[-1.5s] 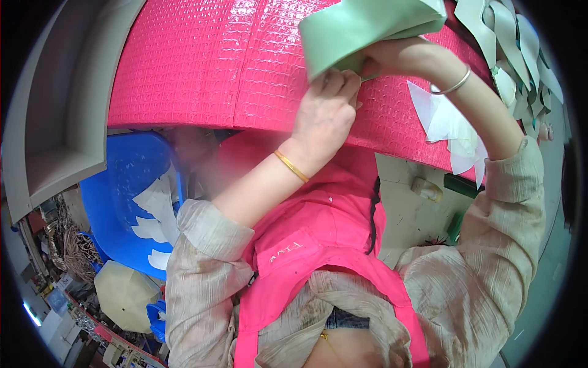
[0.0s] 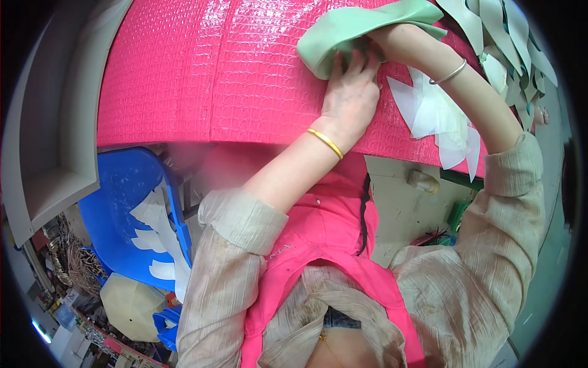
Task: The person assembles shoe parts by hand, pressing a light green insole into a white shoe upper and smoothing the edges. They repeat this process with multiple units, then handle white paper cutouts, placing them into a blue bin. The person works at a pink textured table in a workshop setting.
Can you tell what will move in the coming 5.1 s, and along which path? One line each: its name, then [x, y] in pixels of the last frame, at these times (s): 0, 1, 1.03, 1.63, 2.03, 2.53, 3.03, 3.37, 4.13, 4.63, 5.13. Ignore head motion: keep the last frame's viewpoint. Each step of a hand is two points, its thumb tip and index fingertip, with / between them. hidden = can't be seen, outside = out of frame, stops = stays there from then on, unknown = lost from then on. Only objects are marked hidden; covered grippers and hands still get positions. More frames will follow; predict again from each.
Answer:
light green shoe upper: [358, 29] [342, 23] [337, 17] [353, 63] [328, 44] [234, 96] [295, 86] [323, 96] [328, 113] [304, 107] [301, 126]
left hand: [376, 88]/[373, 62] [265, 98]/[271, 84] [265, 97]/[273, 81] [347, 133]/[354, 104] [403, 122]/[396, 121] [179, 128]/[173, 118] [261, 32]/[257, 49] [336, 64]/[303, 39] [285, 76]/[281, 75] [311, 202]/[301, 191] [302, 147]/[293, 116]
right hand: [374, 40]/[364, 30] [292, 100]/[284, 62] [284, 94]/[275, 58] [409, 130]/[410, 129] [395, 77]/[362, 40] [266, 81]/[244, 68] [330, 81]/[317, 76] [342, 73]/[331, 61] [366, 85]/[360, 75] [318, 49]/[311, 44] [305, 91]/[281, 67]

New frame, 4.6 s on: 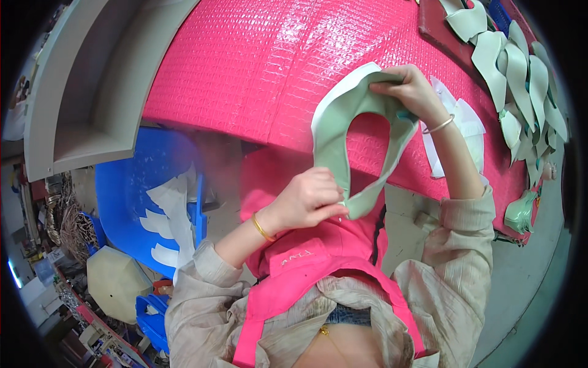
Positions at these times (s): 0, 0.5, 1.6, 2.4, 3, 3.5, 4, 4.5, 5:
light green shoe upper: [354, 133] [345, 150] [365, 139] [373, 126] [392, 139] [394, 142] [398, 150] [386, 142] [401, 132]
left hand: [343, 213]/[336, 203] [342, 166]/[341, 139] [352, 134]/[357, 112] [351, 200]/[362, 181] [372, 155]/[378, 131] [390, 141]/[390, 126] [421, 98]/[422, 88] [424, 101]/[419, 92] [389, 142]/[396, 123]
right hand: [373, 88]/[367, 82] [355, 120]/[339, 95] [368, 99]/[367, 85] [394, 108]/[395, 95] [388, 111]/[389, 96] [403, 117]/[407, 101] [422, 129]/[417, 120] [410, 136]/[412, 120] [407, 106]/[417, 106]

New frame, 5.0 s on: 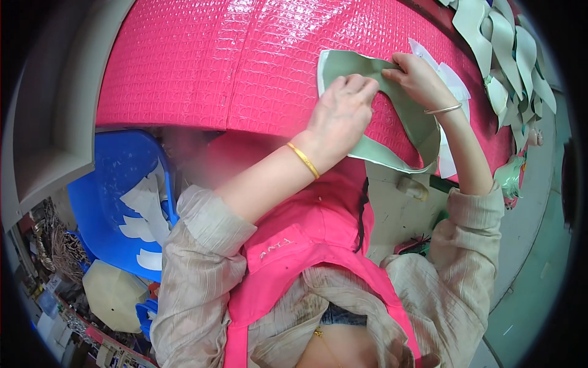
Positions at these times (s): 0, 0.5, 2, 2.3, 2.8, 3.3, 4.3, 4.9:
light green shoe upper: [381, 101] [382, 100] [364, 116] [357, 112] [358, 109] [332, 69] [385, 96] [436, 121]
left hand: [367, 112]/[374, 91] [373, 110]/[379, 90] [360, 123]/[381, 105] [353, 117]/[372, 95] [322, 17]/outside [295, 26]/[314, 38] [382, 29]/[375, 23] [372, 174]/[364, 169]
right hand: [385, 71]/[397, 71] [394, 90]/[401, 74] [397, 167]/[379, 137] [372, 150]/[372, 104] [352, 180]/[358, 127] [411, 75]/[416, 52] [422, 90]/[409, 76] [461, 83]/[450, 80]

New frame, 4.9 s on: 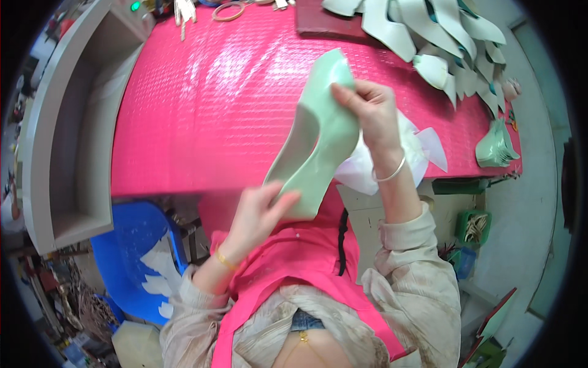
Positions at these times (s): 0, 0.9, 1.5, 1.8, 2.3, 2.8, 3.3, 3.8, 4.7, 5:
light green shoe upper: [320, 133] [488, 148] [495, 141] stops
stack of white cutouts: [162, 269] [162, 269] [162, 269] [162, 269] [171, 281] [163, 255] [137, 191] [170, 163] [138, 193] [138, 193]
white curved cutout: hidden hidden hidden hidden hidden hidden hidden [171, 139] [187, 132] [170, 144]
left hand: [293, 199]/[292, 197] [342, 188]/[343, 183] [323, 204]/[326, 198] [178, 270]/[183, 265] [182, 286]/[178, 279] [162, 308]/[154, 302] [156, 247]/[160, 226] [164, 185]/[165, 189] [180, 135]/[171, 118] [179, 157]/[173, 144]
right hand: [333, 87]/[329, 90] [498, 121]/[498, 136] [374, 97]/[370, 81] [402, 62]/[401, 48] [181, 221]/[169, 216] [166, 256]/[171, 250] [159, 117]/[167, 113] [184, 91]/[173, 84] [186, 90]/[185, 83] [193, 121]/[179, 102]

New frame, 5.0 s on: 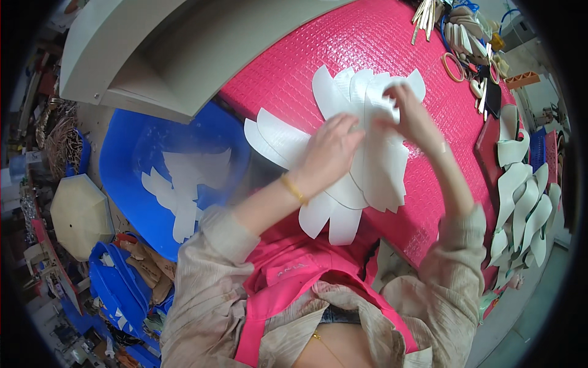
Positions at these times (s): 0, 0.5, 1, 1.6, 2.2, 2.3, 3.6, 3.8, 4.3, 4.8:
white curved cutout: [386, 152] [397, 169] [454, 2] [191, 75] [165, 80] stops
white curved cutout: hidden hidden hidden hidden hidden hidden [309, 98] [220, 53] [217, 58] [189, 54]
left hand: [353, 145]/[359, 130] [346, 196]/[355, 179] [372, 97]/[386, 113] [226, 108]/[226, 90] [245, 177]/[252, 159] [250, 179]/[258, 161] [332, 162]/[332, 134] [275, 167]/[267, 139] [254, 180]/[259, 164] [330, 119]/[328, 85]
right hand: [381, 125]/[385, 97] [416, 165]/[413, 154] [486, 21]/[477, 6] [199, 38]/[199, 33] [238, 54]/[243, 35] [267, 61]/[273, 40] [374, 16]/[366, 16] [212, 5]/[221, 6] [188, 25]/[192, 20] [362, 85]/[353, 70]

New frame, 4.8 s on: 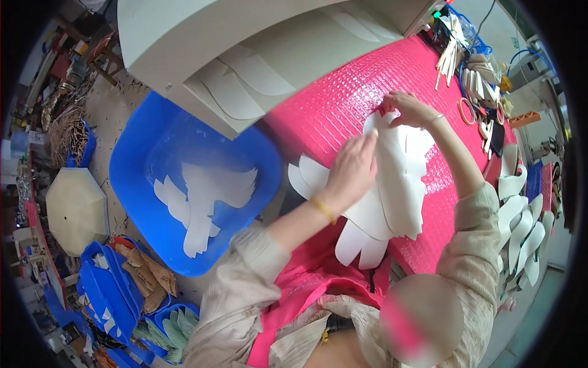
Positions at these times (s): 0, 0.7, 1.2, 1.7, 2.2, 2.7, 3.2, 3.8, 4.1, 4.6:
white curved cutout: [401, 175] [404, 182] [404, 192] [485, 245] [315, 63] [314, 63] [285, 52] stops
white curved cutout: hidden hidden hidden hidden hidden hidden [393, 175] [391, 172] [392, 172] [461, 246]
left hand: [371, 157]/[373, 127] [374, 155]/[373, 124] [373, 154]/[372, 129] [415, 175]/[418, 152] [297, 96]/[289, 79] [298, 169]/[307, 161] [367, 145]/[354, 120] [373, 123]/[380, 124] [374, 122]/[378, 119] [381, 167]/[386, 145]
right hand: [392, 126]/[386, 112] [390, 125]/[388, 115] [416, 157]/[413, 155] [549, 217]/[556, 198] [284, 25]/[290, 28] [279, 25]/[283, 26] [373, 132]/[382, 118] [376, 133]/[381, 127] [382, 130]/[385, 129] [511, 229]/[508, 215]

